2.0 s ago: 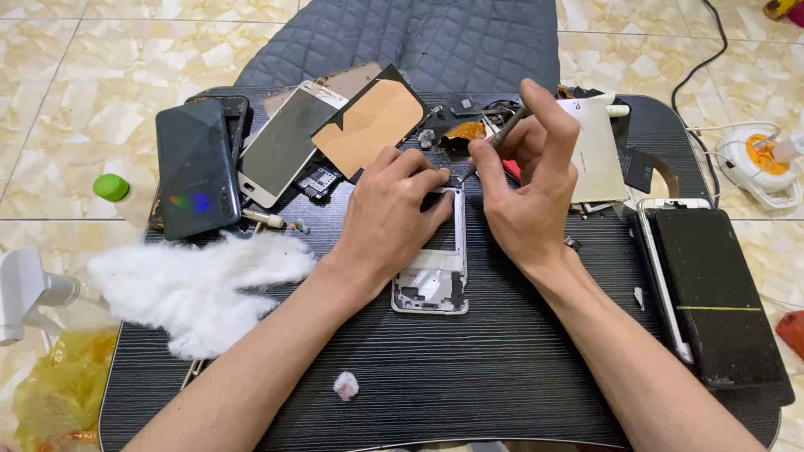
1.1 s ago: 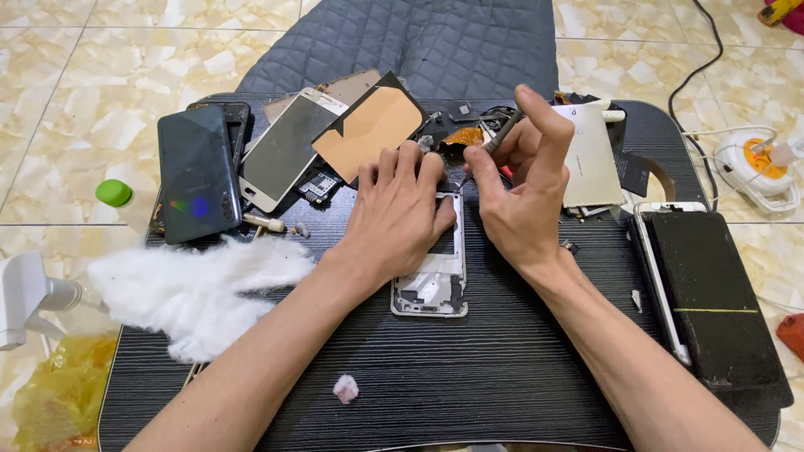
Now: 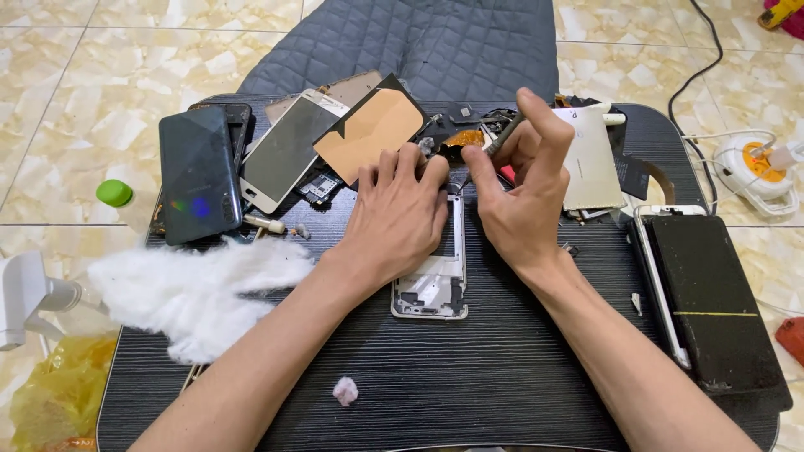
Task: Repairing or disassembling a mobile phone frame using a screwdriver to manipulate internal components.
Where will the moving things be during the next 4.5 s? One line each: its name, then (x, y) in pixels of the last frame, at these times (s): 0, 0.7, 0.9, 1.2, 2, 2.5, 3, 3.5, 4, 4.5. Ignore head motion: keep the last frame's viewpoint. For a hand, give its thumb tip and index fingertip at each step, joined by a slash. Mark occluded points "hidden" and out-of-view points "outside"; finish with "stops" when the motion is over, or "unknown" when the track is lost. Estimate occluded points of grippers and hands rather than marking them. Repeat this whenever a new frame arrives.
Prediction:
gray precision screwdriver: (496, 142) (493, 143) (491, 143) (521, 134) (528, 132) (534, 134) (533, 135) (522, 129) (513, 122) (467, 131)
silver phone mid-frame: (430, 256) (431, 255) (430, 254) (432, 249) (435, 244) (400, 212) (402, 214) (400, 205) (402, 209) (402, 213)
left hand: (442, 195)/(435, 178) (442, 196)/(435, 174) (442, 194)/(434, 175) (438, 189)/(433, 175) (486, 224)/(417, 173) (444, 234)/(431, 186) (448, 236)/(443, 189) (441, 223)/(409, 142) (440, 224)/(409, 176) (399, 169)/(392, 148)
right hand: (473, 147)/(525, 95) (468, 155)/(513, 104) (467, 152)/(512, 101) (497, 134)/(556, 85) (509, 128)/(567, 80) (517, 126)/(576, 81) (515, 131)/(570, 83) (504, 121)/(568, 71) (502, 118)/(564, 71) (476, 130)/(500, 86)

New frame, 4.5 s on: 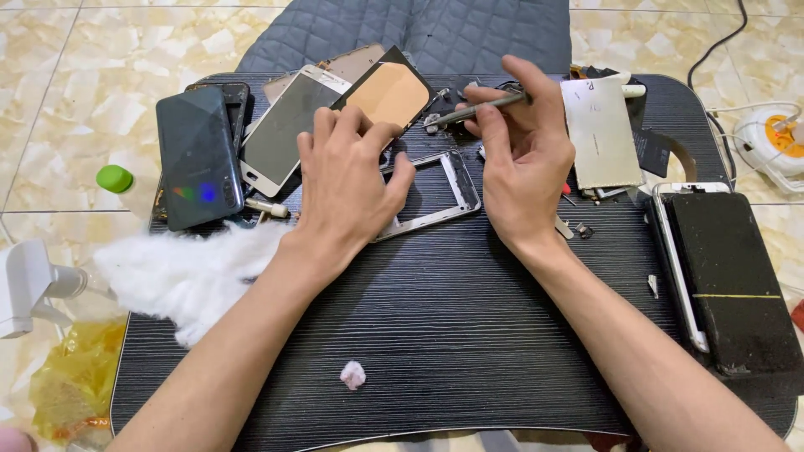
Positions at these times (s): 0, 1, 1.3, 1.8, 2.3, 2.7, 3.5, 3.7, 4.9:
gray precision screwdriver: (472, 112) (447, 128) (453, 126) (481, 114) (480, 115) (480, 116) (482, 119) (478, 116) (502, 119)
left hand: (402, 155)/(395, 132) (402, 157)/(378, 136) (401, 156)/(379, 137) (413, 144)/(408, 130) (412, 138)/(410, 134) (415, 141)/(414, 140) (414, 151)/(415, 148) (416, 152)/(417, 151) (446, 167)/(448, 163)
right hand: (482, 111)/(507, 62) (451, 131)/(461, 97) (458, 129)/(469, 95) (496, 111)/(519, 79) (498, 110)/(520, 78) (496, 112)/(521, 76) (490, 116)/(529, 74) (486, 118)/(523, 63) (486, 130)/(545, 61)

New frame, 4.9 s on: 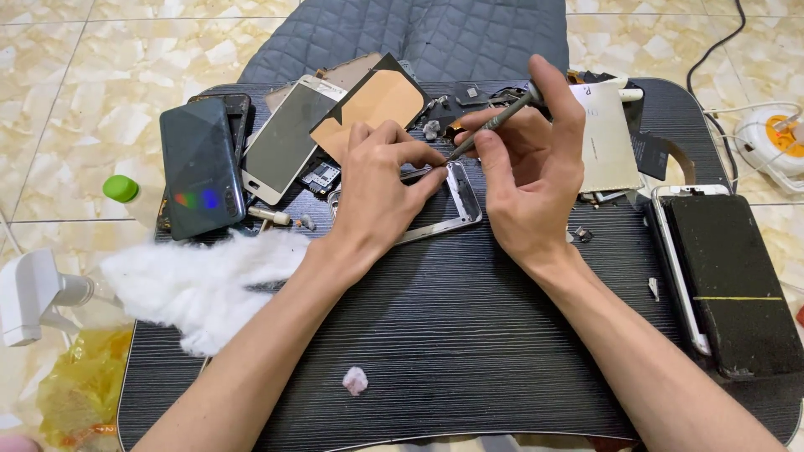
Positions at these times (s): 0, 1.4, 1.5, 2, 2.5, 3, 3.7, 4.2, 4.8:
gray precision screwdriver: (494, 123) (512, 116) (512, 116) (511, 116) (509, 117) (509, 119) (505, 119) stops
right hand: (479, 134)/(535, 66) (511, 114)/(572, 54) (510, 115)/(571, 56) (514, 114)/(571, 58) (512, 116)/(568, 58) (509, 115)/(568, 56) (502, 120)/(558, 61) (501, 120)/(555, 62) (484, 135)/(547, 59)

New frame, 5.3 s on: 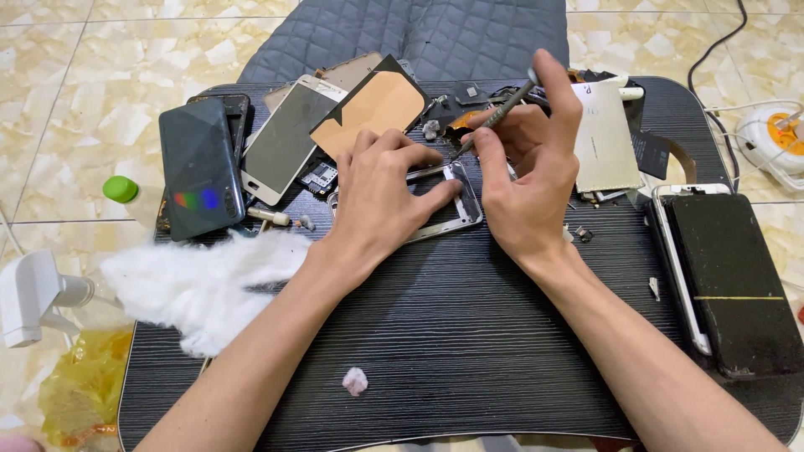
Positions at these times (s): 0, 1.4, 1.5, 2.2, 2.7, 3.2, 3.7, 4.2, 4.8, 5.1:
gray precision screwdriver: (495, 118) (476, 122) stops
right hand: (480, 135)/(539, 61) (461, 138)/(501, 71) (463, 140)/(500, 71) (461, 138)/(500, 71) (460, 140)/(499, 72) (457, 137)/(500, 69) (459, 140)/(498, 66) (462, 140)/(501, 64) (462, 134)/(505, 59) (454, 132)/(500, 66)

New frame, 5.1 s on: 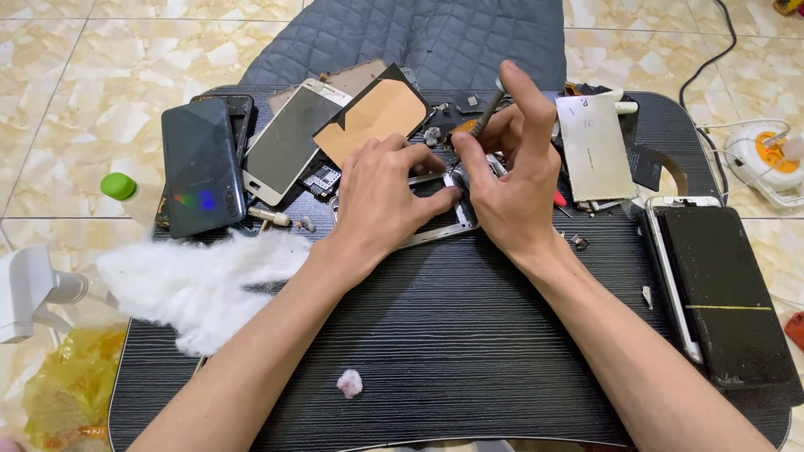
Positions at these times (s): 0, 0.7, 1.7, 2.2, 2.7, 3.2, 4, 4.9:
gray precision screwdriver: (481, 124) (474, 128) (477, 128) (478, 127) (476, 127) (475, 129) (478, 125) (514, 121)
right hand: (459, 136)/(508, 72) (466, 147)/(498, 70) (455, 142)/(505, 72) (459, 139)/(509, 68) (454, 140)/(503, 70) (458, 143)/(499, 72) (468, 144)/(505, 69) (493, 122)/(566, 65)

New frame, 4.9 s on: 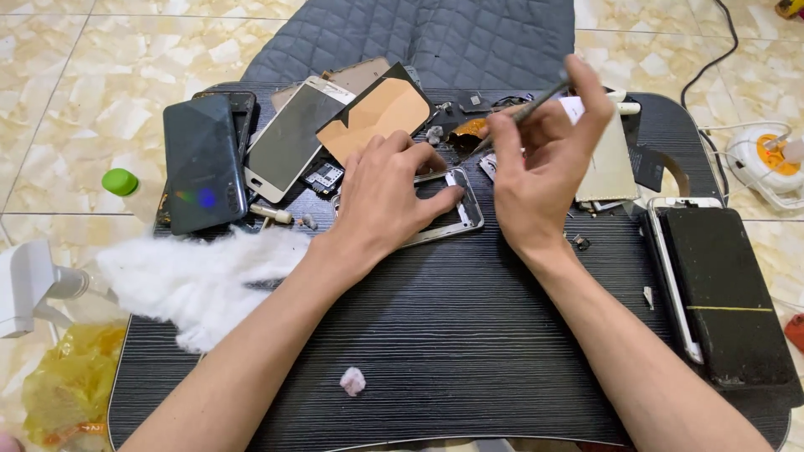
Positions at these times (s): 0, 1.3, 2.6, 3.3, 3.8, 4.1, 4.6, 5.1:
gray precision screwdriver: (516, 118) (513, 112) (475, 121) (473, 124) (490, 127) (490, 132) stops
silver phone mid-frame: (411, 212) (412, 209) (416, 225) stops
left hand: (457, 196)/(437, 178) (470, 221)/(422, 163) (398, 164)/(390, 133) (403, 167)/(390, 135) (417, 157)/(409, 141) (418, 163)/(417, 150) stops
right hand: (496, 120)/(569, 62) (495, 117)/(573, 59) (479, 121)/(507, 86) (476, 128)/(492, 100) (498, 131)/(528, 100) (496, 137)/(526, 103) stops

